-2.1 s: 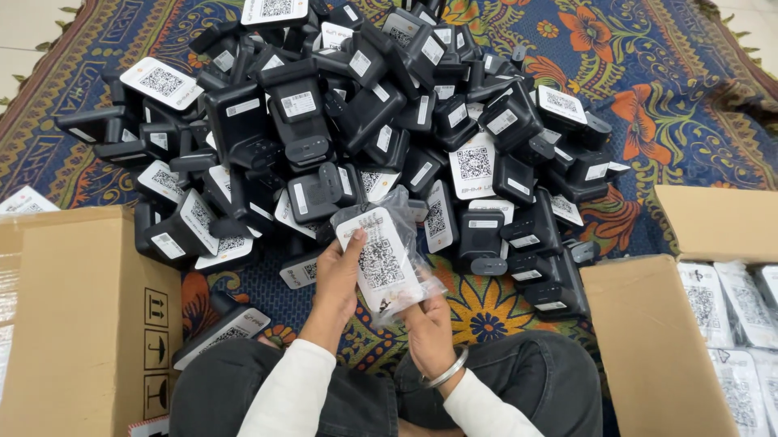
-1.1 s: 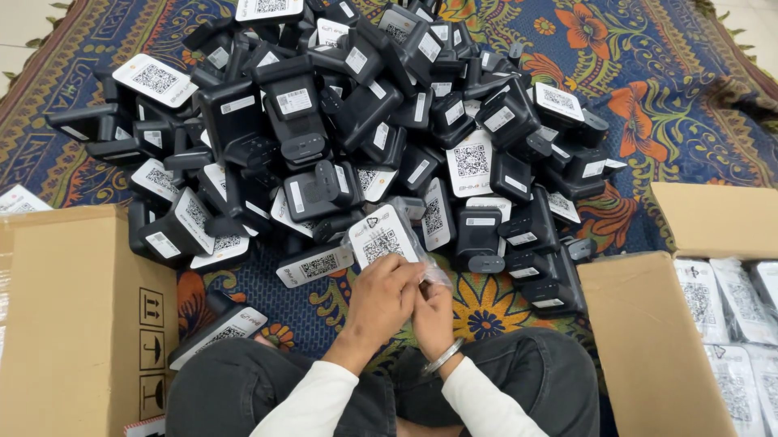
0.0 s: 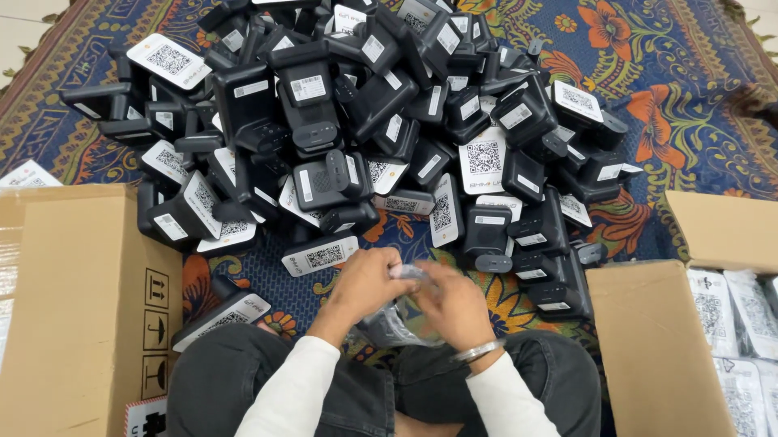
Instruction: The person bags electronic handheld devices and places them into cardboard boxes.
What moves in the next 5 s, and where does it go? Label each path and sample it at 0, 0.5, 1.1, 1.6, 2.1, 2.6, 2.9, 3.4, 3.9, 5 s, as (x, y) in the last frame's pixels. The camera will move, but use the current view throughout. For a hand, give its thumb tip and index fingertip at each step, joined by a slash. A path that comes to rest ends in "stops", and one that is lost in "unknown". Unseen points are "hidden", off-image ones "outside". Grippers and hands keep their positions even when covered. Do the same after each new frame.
bagged QR code device: (396, 311) (405, 282) (392, 285) (395, 306) (391, 274) (419, 244) (530, 277) (770, 419) outside outside
left hand: (412, 282)/(393, 280) (379, 267)/(361, 249) (351, 224)/(354, 242) (392, 318)/(368, 305) (378, 285)/(357, 269) (398, 265)/(404, 257) (493, 289)/(507, 268) (745, 419)/(748, 394) outside outside/(770, 413)
right hand: (421, 288)/(421, 264) (449, 264)/(442, 254) (468, 250)/(440, 269) (415, 297)/(429, 278) (413, 286)/(407, 268) (429, 297)/(471, 247) (527, 311)/(526, 284) outside outside outside

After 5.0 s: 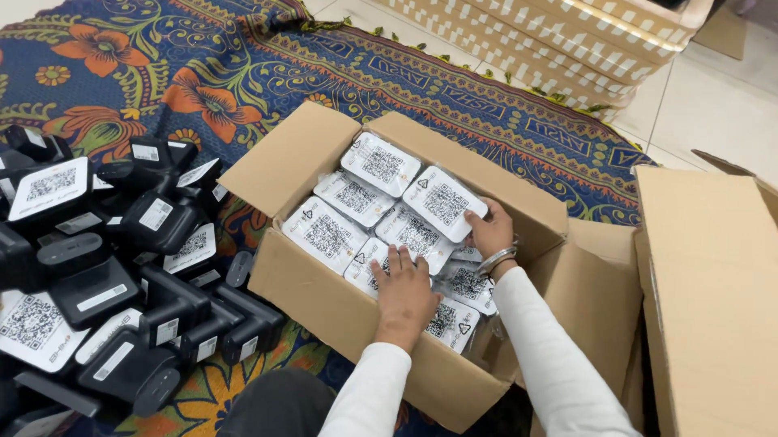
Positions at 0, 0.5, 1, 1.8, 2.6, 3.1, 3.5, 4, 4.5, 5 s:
left hand: (439, 296)/(419, 255) (423, 279)/(419, 256) (410, 270)/(399, 253) outside outside unknown
right hand: (469, 211)/(480, 196) (443, 205)/(452, 207) (411, 221)/(458, 206) outside outside outside outside outside outside outside

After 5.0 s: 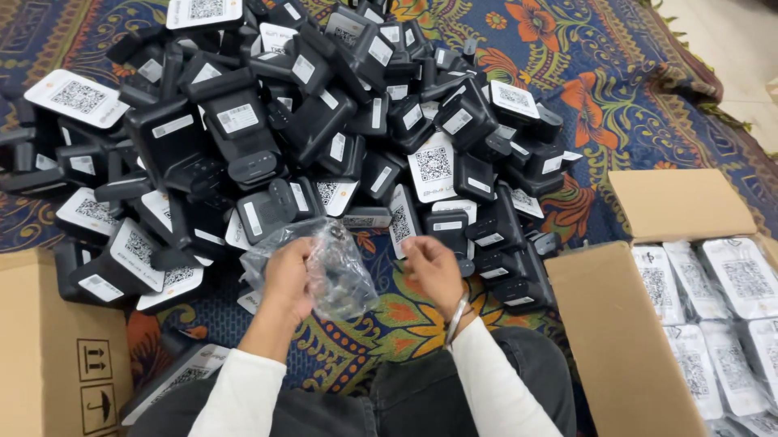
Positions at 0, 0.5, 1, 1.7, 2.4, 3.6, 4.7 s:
black device with QR code face: (404, 220) (402, 218) (413, 238) (412, 256) (365, 320) (360, 251) (387, 246)
clear plastic bag: (322, 267) (325, 281) (302, 278) (284, 286) (279, 279) (364, 245) (389, 266)
left hand: (314, 244)/(324, 245) (362, 275)/(351, 256) (317, 241)/(316, 241) (312, 243)/(312, 243) (317, 240)/(325, 263) (388, 303)/(393, 269) (365, 267)/(352, 267)
right hand: (404, 245)/(402, 247) (395, 242)/(418, 222) (428, 249)/(437, 236) (421, 261)/(431, 252) (383, 351)/(358, 339) (385, 298)/(386, 270) (416, 278)/(403, 263)

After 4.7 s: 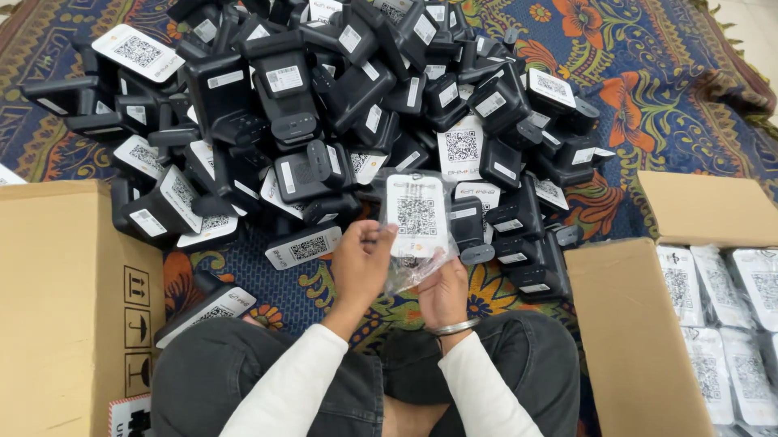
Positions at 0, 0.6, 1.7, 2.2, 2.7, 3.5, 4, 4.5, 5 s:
black device with QR code face: (416, 216) (384, 223) (385, 232) (404, 272) (398, 255) (630, 303) outside outside outside
clear plastic bag: (416, 233) (390, 244) (380, 257) (403, 277) (398, 258) (644, 298) outside outside outside
left hand: (394, 229)/(381, 230) (389, 238)/(392, 234) (394, 253)/(395, 245) (378, 275)/(378, 273) (377, 261)/(382, 258) (546, 302)/(550, 272) (752, 424)/(745, 389) (703, 400)/(702, 374) (697, 401)/(700, 371)
right hand: (441, 248)/(429, 234) (449, 244)/(464, 244) (402, 273)/(394, 267) (415, 276)/(446, 273) (406, 270)/(405, 247) (577, 316)/(572, 301) outside outside outside

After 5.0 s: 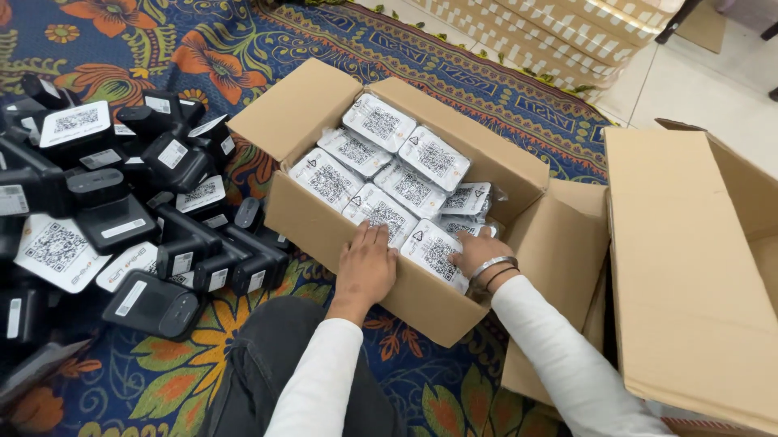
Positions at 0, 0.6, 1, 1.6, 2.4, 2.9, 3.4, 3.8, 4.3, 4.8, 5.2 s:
black device with QR code face: (438, 255) (443, 238) stops
clear plastic bag: (440, 255) (420, 286) hidden hidden hidden hidden hidden hidden hidden hidden hidden
clear plastic bag: hidden hidden hidden outside outside outside outside outside (9, 429) (51, 411) outside
left hand: (393, 249)/(383, 226) (30, 395)/(20, 375) outside outside outside outside outside outside outside outside outside/(27, 427)
right hand: (449, 258)/(458, 239) (105, 369)/(96, 335) outside outside outside outside outside (122, 335)/(118, 339) (88, 429)/(77, 433) (101, 405)/(89, 402) (114, 337)/(119, 293)

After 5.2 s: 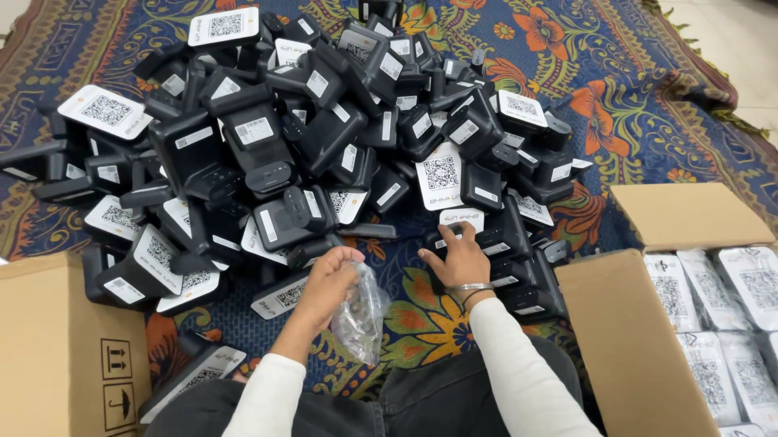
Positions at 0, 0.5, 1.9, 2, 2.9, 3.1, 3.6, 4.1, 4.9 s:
black device with QR code face: (447, 242) (436, 250) (420, 250) (426, 251) (366, 316) (375, 296) (361, 329) (390, 277) (405, 272)
clear plastic bag: (360, 311) (353, 305) (332, 286) (332, 287) (263, 303) (264, 303) (261, 345) (352, 226) (356, 219)
left hand: (355, 271)/(361, 263) (331, 269)/(334, 244) (316, 253)/(298, 248) (316, 256)/(312, 254) (338, 270)/(337, 264) (345, 278)/(344, 268) (335, 275)/(331, 283) (387, 294)/(377, 283) (334, 263)/(341, 266)
right hand: (421, 252)/(442, 227) (408, 262)/(440, 231) (445, 265)/(435, 254) (451, 275)/(431, 254) (381, 332)/(378, 309) (394, 316)/(387, 299) (369, 342)/(372, 314) (414, 303)/(400, 288) (429, 300)/(408, 287)

